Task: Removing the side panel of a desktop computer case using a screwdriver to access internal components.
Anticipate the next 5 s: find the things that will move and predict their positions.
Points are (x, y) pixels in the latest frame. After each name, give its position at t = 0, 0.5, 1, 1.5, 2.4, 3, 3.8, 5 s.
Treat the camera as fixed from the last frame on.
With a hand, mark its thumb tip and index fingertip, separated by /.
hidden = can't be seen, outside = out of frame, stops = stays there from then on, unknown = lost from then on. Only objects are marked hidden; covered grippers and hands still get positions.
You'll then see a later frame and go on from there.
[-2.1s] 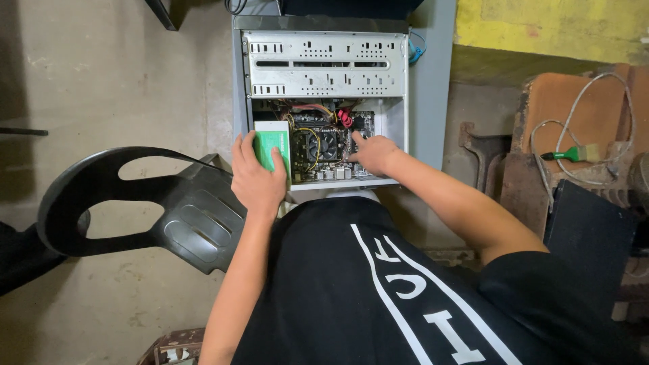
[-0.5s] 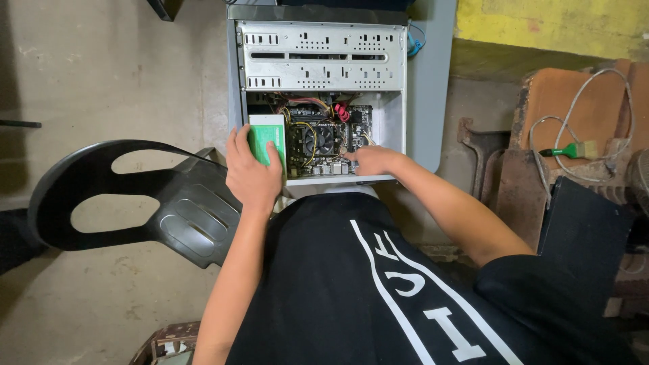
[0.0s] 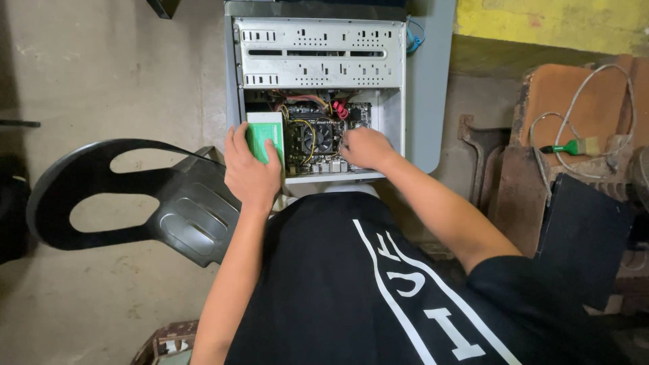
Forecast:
right hand: (343, 153)/(348, 150) (338, 154)/(346, 148) (355, 138)/(353, 140) (424, 118)/(426, 116) (331, 152)/(331, 156) (325, 158)/(332, 161) (325, 156)/(329, 156) (330, 157)/(336, 163)

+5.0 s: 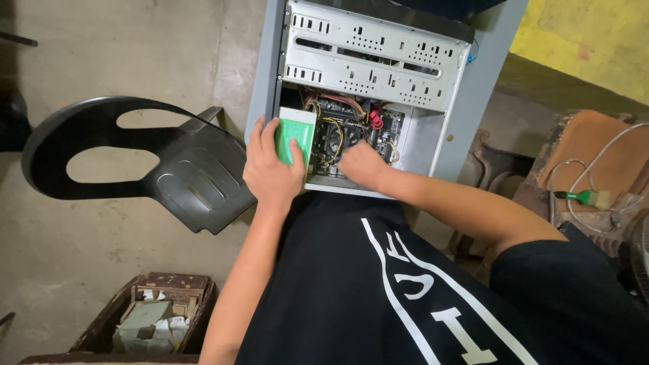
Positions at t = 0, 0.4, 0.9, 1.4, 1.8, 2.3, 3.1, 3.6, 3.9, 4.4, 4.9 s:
right hand: (349, 161)/(354, 169) (349, 163)/(355, 172) (347, 171)/(354, 175) (348, 170)/(367, 172) (348, 168)/(356, 173) (346, 167)/(354, 171) (346, 169)/(354, 175) (363, 160)/(368, 144) (363, 151)/(366, 134) (360, 156)/(361, 148) (368, 166)/(373, 134)

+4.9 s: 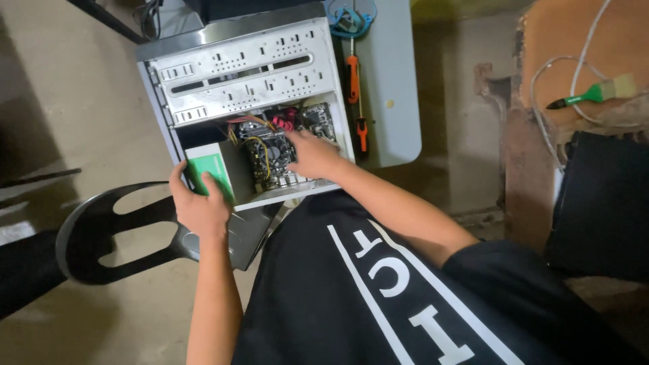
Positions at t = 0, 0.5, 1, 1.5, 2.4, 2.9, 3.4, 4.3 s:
screwdriver with patterned orange handle: (353, 67) (353, 67) (348, 66) (369, 56) (367, 63) stops
screwdriver with orange and black handle: (361, 122) (361, 122) (361, 122) (361, 122) (362, 119) (396, 96) (379, 60) (378, 55)
right hand: (287, 169)/(286, 137) (365, 99)/(367, 95) (342, 95)/(356, 85) (377, 82)/(381, 72) (360, 131)/(368, 117) (389, 104)/(393, 95) (378, 55)/(377, 50) (371, 128)/(370, 127)

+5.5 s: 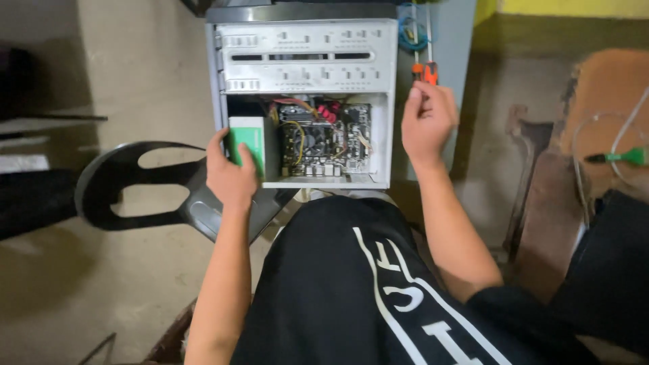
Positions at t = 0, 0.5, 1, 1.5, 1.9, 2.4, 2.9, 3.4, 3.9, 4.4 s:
right hand: (408, 90)/(406, 88) (312, 167)/(308, 127) (312, 159)/(309, 127) (320, 162)/(311, 124) (328, 158)/(329, 137) (336, 154)/(330, 137) (335, 145)/(333, 139) stops

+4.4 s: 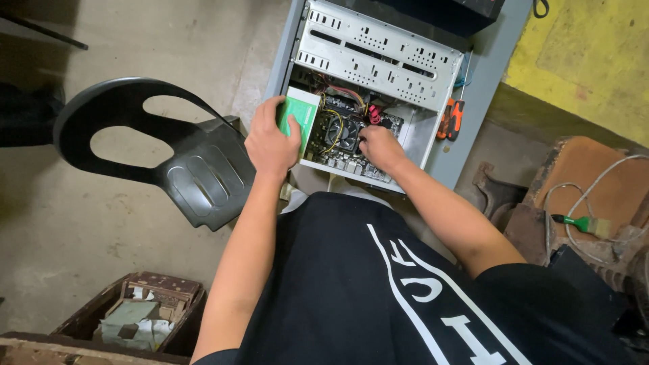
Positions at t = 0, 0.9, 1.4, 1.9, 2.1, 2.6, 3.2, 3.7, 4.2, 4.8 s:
black CPU cooler fan: (345, 134) (345, 135) (354, 138) (370, 141) (373, 139) (513, 180) (441, 173) stops
right hand: (362, 142)/(360, 137) (343, 153)/(341, 115) (356, 155)/(356, 121) (379, 160)/(372, 125) (382, 157)/(375, 122) (510, 204)/(547, 159) (434, 186)/(454, 163) (439, 176)/(458, 148) (367, 102)/(375, 100) (384, 124)/(384, 112)

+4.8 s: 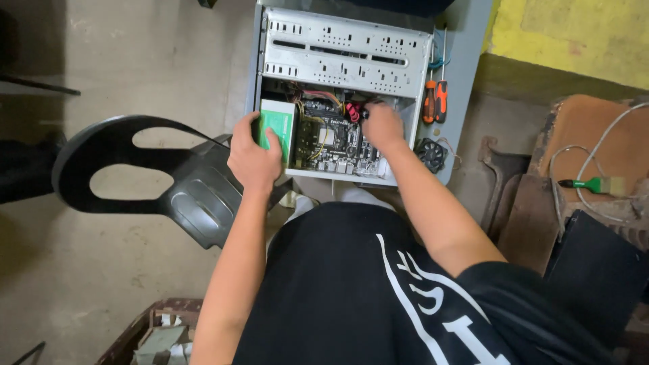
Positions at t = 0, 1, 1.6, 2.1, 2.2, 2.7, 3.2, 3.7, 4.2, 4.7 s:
coiled red SATA cable: (354, 112) (346, 111) (351, 108) (340, 117) (340, 116) (369, 139) (456, 73) (420, 76) (421, 85) (421, 85)
left hand: (270, 131)/(258, 115) (271, 134)/(259, 115) (296, 114)/(294, 106) (344, 101)/(340, 105) (342, 100)/(339, 102) (351, 101)/(337, 100) (351, 104)/(341, 112) (346, 105)/(340, 106) (347, 104)/(341, 110) (347, 109)/(339, 114)
right hand: (366, 122)/(365, 109) (361, 111)/(362, 115) (346, 105)/(345, 100) (341, 111)/(338, 108) (340, 114)/(337, 112) (384, 123)/(377, 125) (481, 72)/(491, 61) (431, 96)/(427, 93) (361, 111)/(357, 107) (346, 103)/(345, 112)

